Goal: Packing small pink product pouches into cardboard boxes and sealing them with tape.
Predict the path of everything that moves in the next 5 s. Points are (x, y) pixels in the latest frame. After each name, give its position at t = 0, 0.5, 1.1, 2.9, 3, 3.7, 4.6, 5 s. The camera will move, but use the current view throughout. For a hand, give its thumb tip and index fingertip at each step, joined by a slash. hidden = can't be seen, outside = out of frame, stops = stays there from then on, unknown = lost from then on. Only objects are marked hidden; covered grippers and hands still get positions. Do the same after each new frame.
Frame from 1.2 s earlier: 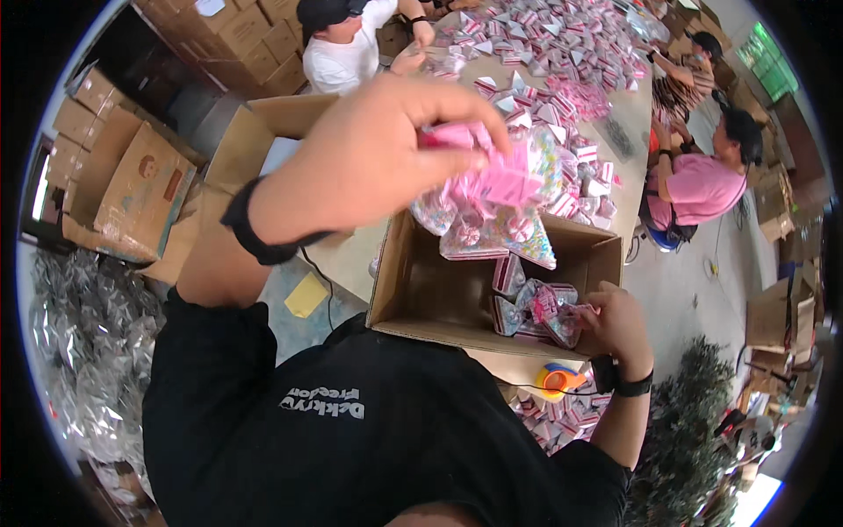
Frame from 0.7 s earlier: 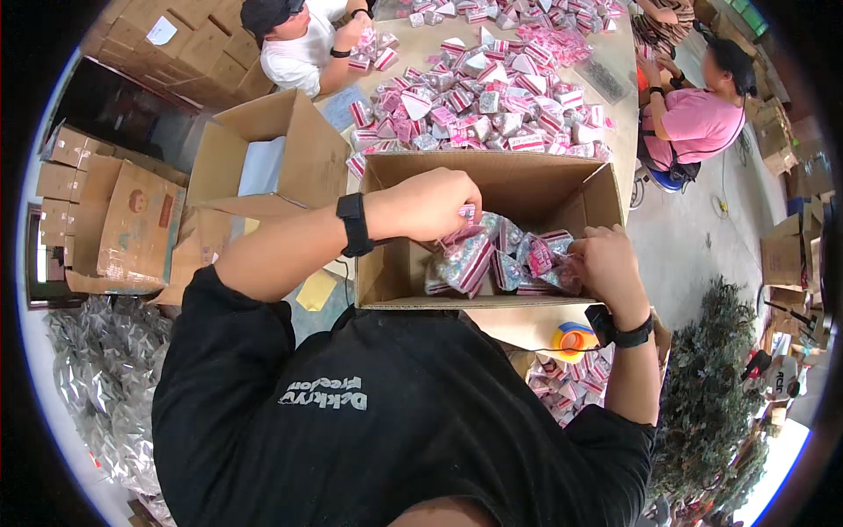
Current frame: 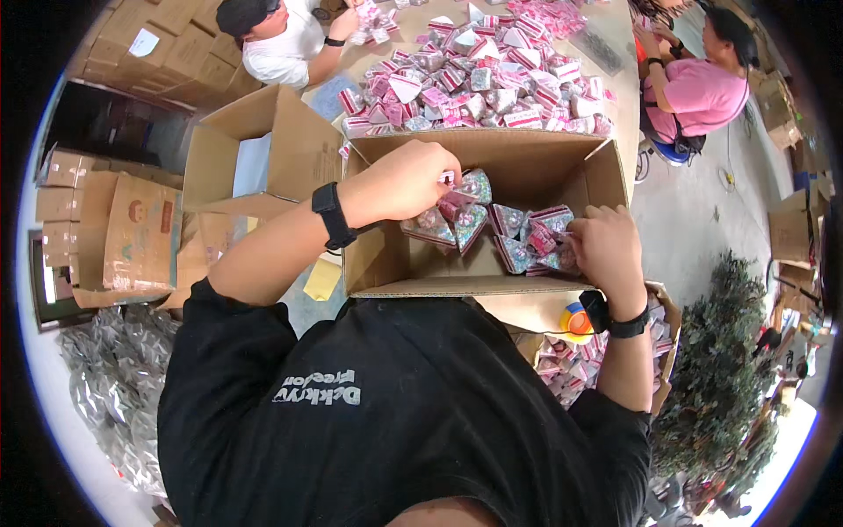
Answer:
cardboard packing box for pouches: (483, 213) (483, 213) (483, 213) (424, 237) (427, 237) (462, 224) (471, 213) (475, 208)
bunch of pink pouches: (449, 211) (431, 200) (417, 190) (420, 205) stops
bunch of pink pouches: (533, 240) (528, 238) (528, 237) (479, 230) (479, 230) (479, 230) hidden hidden
bunch of pink pouches: hidden hidden hidden (513, 93) (513, 91) (556, 39) (503, 231) (503, 231)
left hand: (444, 187)/(452, 182) (424, 172)/(432, 169) (405, 142)/(421, 145) (316, 187)/(301, 147) (318, 187)/(304, 148) (361, 195)/(346, 145) (439, 113)/(437, 94) (440, 110)/(436, 96)
right hand: (575, 236)/(579, 239) (574, 234)/(579, 240) (580, 233)/(580, 240) (517, 87)/(510, 78) (521, 88)/(514, 80) (604, 14)/outside (530, 271)/(542, 240) (576, 259)/(603, 238)

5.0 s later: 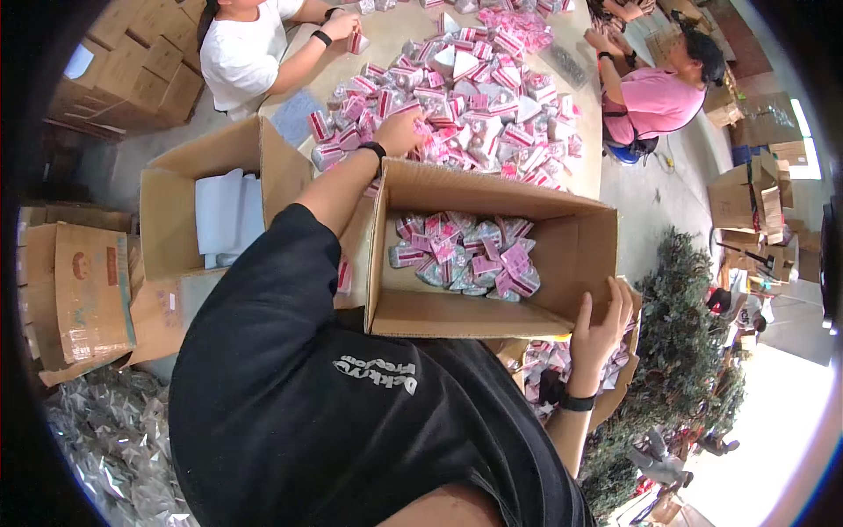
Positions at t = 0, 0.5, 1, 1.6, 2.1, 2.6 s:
bunch of pink pouches: (428, 136) (386, 74) (436, 262) (433, 268) (433, 268) hidden
left hand: (428, 137)/(421, 120) (412, 15)/outside (489, 238)/(480, 203) (252, 185)/(253, 177) (215, 239)/(203, 226) (223, 236)/(225, 239)
right hand: (590, 298)/(612, 280) (597, 290)/(610, 275) (597, 287)/(600, 277) (593, 290)/(595, 282) (436, 437)/(412, 399) (343, 276)/(371, 267)

